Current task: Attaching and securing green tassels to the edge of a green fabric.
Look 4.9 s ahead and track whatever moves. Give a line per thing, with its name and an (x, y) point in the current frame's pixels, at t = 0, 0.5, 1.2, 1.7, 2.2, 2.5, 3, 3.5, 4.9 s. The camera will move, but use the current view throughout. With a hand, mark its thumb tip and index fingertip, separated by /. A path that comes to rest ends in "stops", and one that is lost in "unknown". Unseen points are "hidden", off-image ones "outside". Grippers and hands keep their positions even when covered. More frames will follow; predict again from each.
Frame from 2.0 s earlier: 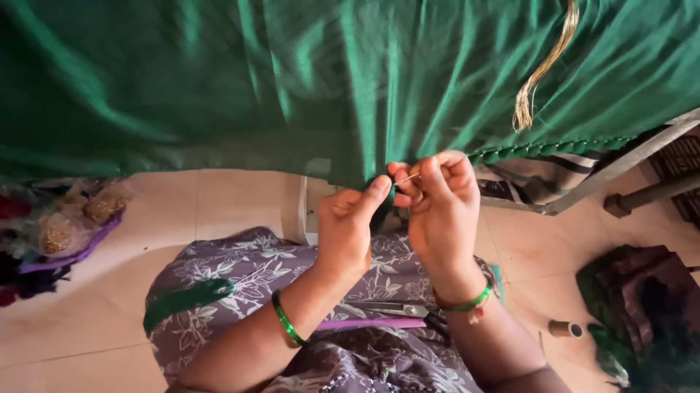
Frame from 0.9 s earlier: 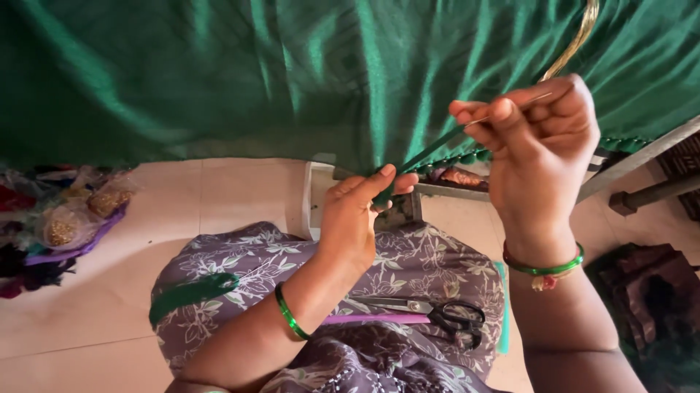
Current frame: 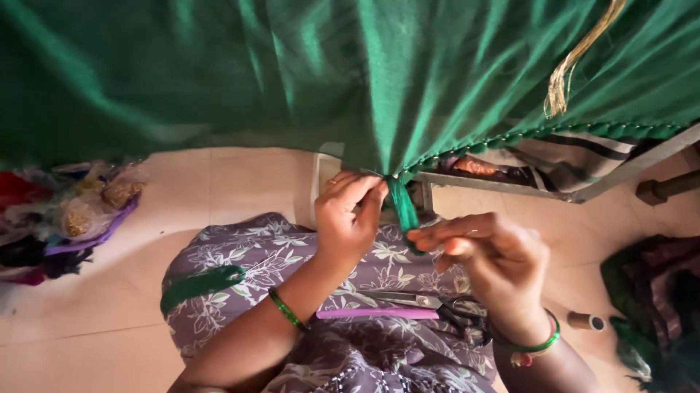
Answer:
pink plastic comb: (377, 313) (377, 313) (377, 313) (377, 313) (402, 239) (447, 200) (460, 182) (451, 195) (365, 302)
green thread bundle with needle: (405, 212) (391, 211) (398, 188) (365, 162) (368, 174) (379, 177) (380, 166) (382, 180) (376, 189)
green satin fabric: (350, 79) (344, 77) (342, 132) (347, 124) (352, 114) (355, 102) (360, 99) (359, 97) (339, 81)
left hand: (382, 185)/(382, 181) (380, 195)/(390, 186) (383, 165)/(377, 164) (383, 137)/(385, 143) (380, 147)/(378, 156) (386, 153)/(386, 160) (390, 157)/(396, 169) (389, 161)/(386, 173) (373, 194)/(382, 197)
right hand: (447, 236)/(442, 235) (408, 254)/(404, 245) (415, 172)/(410, 178) (376, 281)/(368, 276) (408, 246)/(392, 232) (435, 192)/(411, 186) (433, 192)/(422, 195) (430, 194)/(412, 178) (408, 191)/(399, 180)

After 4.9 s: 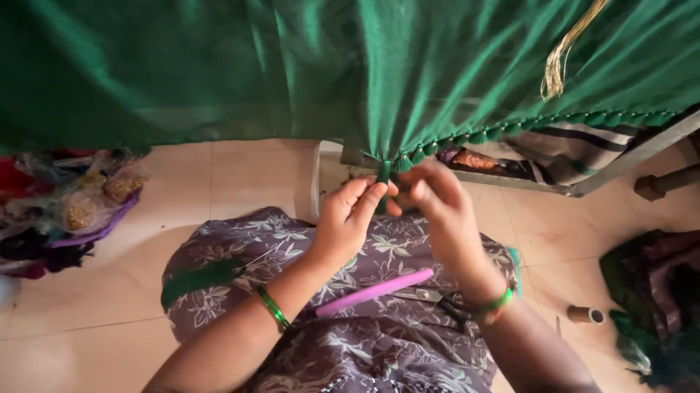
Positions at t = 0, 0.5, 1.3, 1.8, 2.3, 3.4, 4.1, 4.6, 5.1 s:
green thread bundle with needle: (384, 183) (401, 200) (399, 181) (389, 205) (405, 204) (394, 184) (389, 203) (390, 189) (400, 184)
thin gold thread strand: hidden hidden hidden hidden hidden hidden hidden (557, 88) (534, 66)
green satin fabric: (350, 72) (350, 76) (368, 73) (347, 73) (359, 77) (357, 59) (365, 64) (375, 68) (371, 68)
left hand: (382, 189)/(390, 192) (399, 182)/(402, 182) (402, 186)/(395, 179) (397, 169)/(394, 189) (400, 168)/(409, 182) (393, 179)/(406, 185) (398, 175)/(396, 187) (397, 170)/(398, 175) (398, 174)/(399, 180)
right hand: (417, 186)/(408, 174) (414, 184)/(397, 194) (432, 154)/(407, 155) (399, 184)/(385, 193) (415, 219)/(398, 233) (391, 206)/(401, 174) (402, 189)/(396, 185) (578, 71)/(572, 76) (495, 177)/(481, 166)

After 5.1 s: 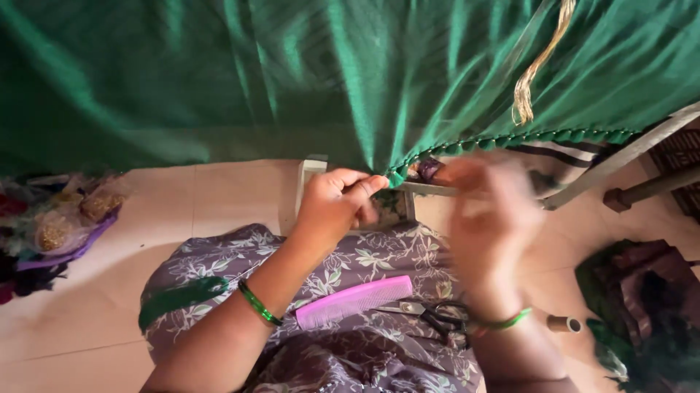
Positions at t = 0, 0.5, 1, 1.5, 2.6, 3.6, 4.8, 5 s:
green thread bundle with needle: (383, 190) (373, 185) (377, 204) (378, 194) (370, 212) (363, 192) (318, 191) (331, 192)
thin gold thread strand: (498, 76) (431, 196) (366, 192) (397, 210) (390, 178) (370, 168) (332, 170) (344, 171)
green satin fabric: (350, 81) (329, 87) (309, 93) (295, 94) (270, 94) (277, 79) (255, 76) (254, 75)
left hand: (381, 180)/(381, 186) (363, 170)/(371, 170) (376, 185)/(387, 188) (371, 173)/(380, 177) (383, 192)/(382, 196) (368, 184)/(362, 181) (339, 185)/(338, 177) (345, 188)/(348, 179)
right hand: (470, 179)/(456, 170) (557, 223)/(549, 224) (378, 228)/(361, 182) (444, 264)/(438, 225) (406, 173)/(397, 165) (362, 142)/(355, 120) (311, 156)/(303, 138) (330, 158)/(326, 151)

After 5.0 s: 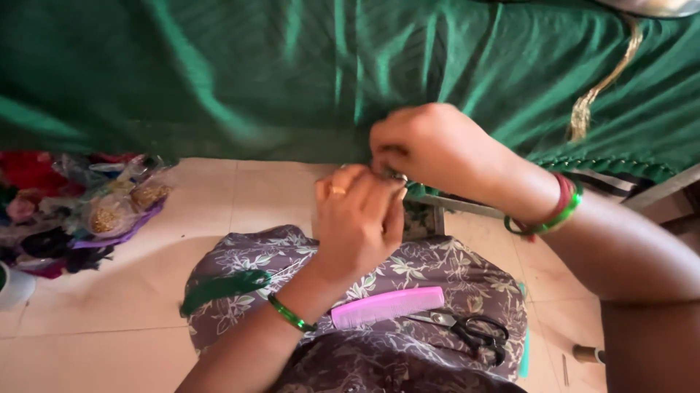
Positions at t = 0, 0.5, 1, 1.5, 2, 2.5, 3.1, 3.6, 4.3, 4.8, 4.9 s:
green thread bundle with needle: (380, 196) (401, 199) (399, 196) (399, 202) (393, 200) (412, 199) (410, 197) (411, 199) (413, 202) stops
thin gold thread strand: (398, 177) (418, 202) (410, 181) (418, 192) (410, 193) (413, 187) (415, 185) (412, 186) (414, 198) (419, 190) (417, 193)
green satin fabric: (350, 81) (377, 83) (393, 73) (405, 84) stops
left hand: (397, 193)/(402, 184) (399, 200)/(402, 191) (407, 198)/(410, 189) (414, 198)/(404, 192) (413, 202)/(402, 196) (411, 198)/(404, 198) (414, 194)/(410, 192) (399, 192)/(403, 191) (415, 215)/(413, 207) (399, 193)/(415, 172) (405, 196)/(408, 185)
right hand: (386, 163)/(383, 156) (451, 221)/(436, 210) (415, 171)/(395, 152) (429, 190)/(423, 191) (416, 190)/(416, 193) (421, 189)/(423, 186) (435, 185)/(431, 179) (426, 193)/(418, 180) (431, 199)/(429, 194) stops

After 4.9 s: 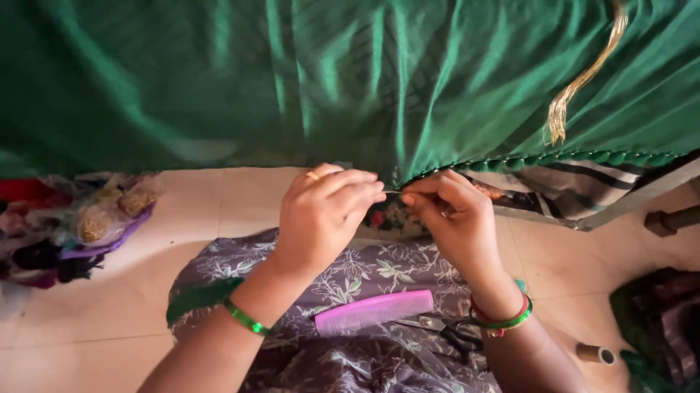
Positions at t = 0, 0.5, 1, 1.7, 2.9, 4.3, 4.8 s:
black-handled scissors: (433, 325) (433, 325) (433, 325) (433, 325) (433, 325) (432, 321) (493, 349)
thin gold thread strand: (393, 192) (385, 183) (401, 193) (383, 177) (394, 205) (377, 169) (376, 175)
left hand: (378, 196)/(380, 186) (369, 172)/(362, 178) (393, 197)/(395, 186) (379, 191)/(376, 181) (391, 210)/(386, 204) (367, 175)/(366, 180) (368, 194)/(370, 193)
right hand: (409, 198)/(410, 192) (420, 198)/(396, 184) (418, 199)/(409, 188) (399, 186)/(392, 175) (403, 211)/(406, 201) (462, 372)/(442, 343) (530, 387)/(514, 362)

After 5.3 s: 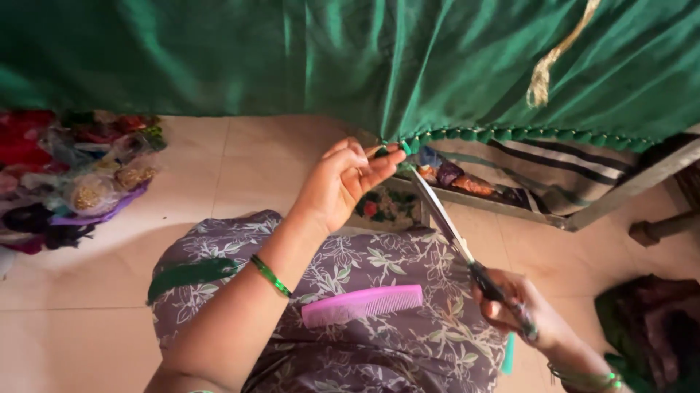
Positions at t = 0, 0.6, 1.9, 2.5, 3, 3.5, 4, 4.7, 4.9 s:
black-handled scissors: (465, 253) (449, 225) (508, 204) (479, 185) (455, 173) (468, 208) (408, 349) stops
green thread bundle with needle: (378, 155) (371, 144) (371, 161) (373, 171) (368, 176) (363, 193) (372, 194) (476, 271) (479, 321)
green satin fabric: (350, 63) (350, 63) (350, 63) (350, 63) (350, 63) (350, 63) (350, 63) (370, 69) (386, 74)
left hand: (361, 159)/(355, 158) (356, 155)/(353, 155) (381, 120)/(389, 143) (381, 163)/(391, 168) (376, 163)/(387, 168) (368, 179)/(375, 181) (359, 178)/(372, 181) (386, 150)/(364, 168) (377, 152)/(355, 173)
right hand: (484, 308)/(481, 303) (469, 275)/(471, 267) (532, 260)/(541, 240) (496, 238)/(528, 212) (477, 228)/(497, 193) (491, 257)/(500, 241) (405, 257)/(396, 242) (480, 256)/(480, 256) (433, 265)/(429, 245)

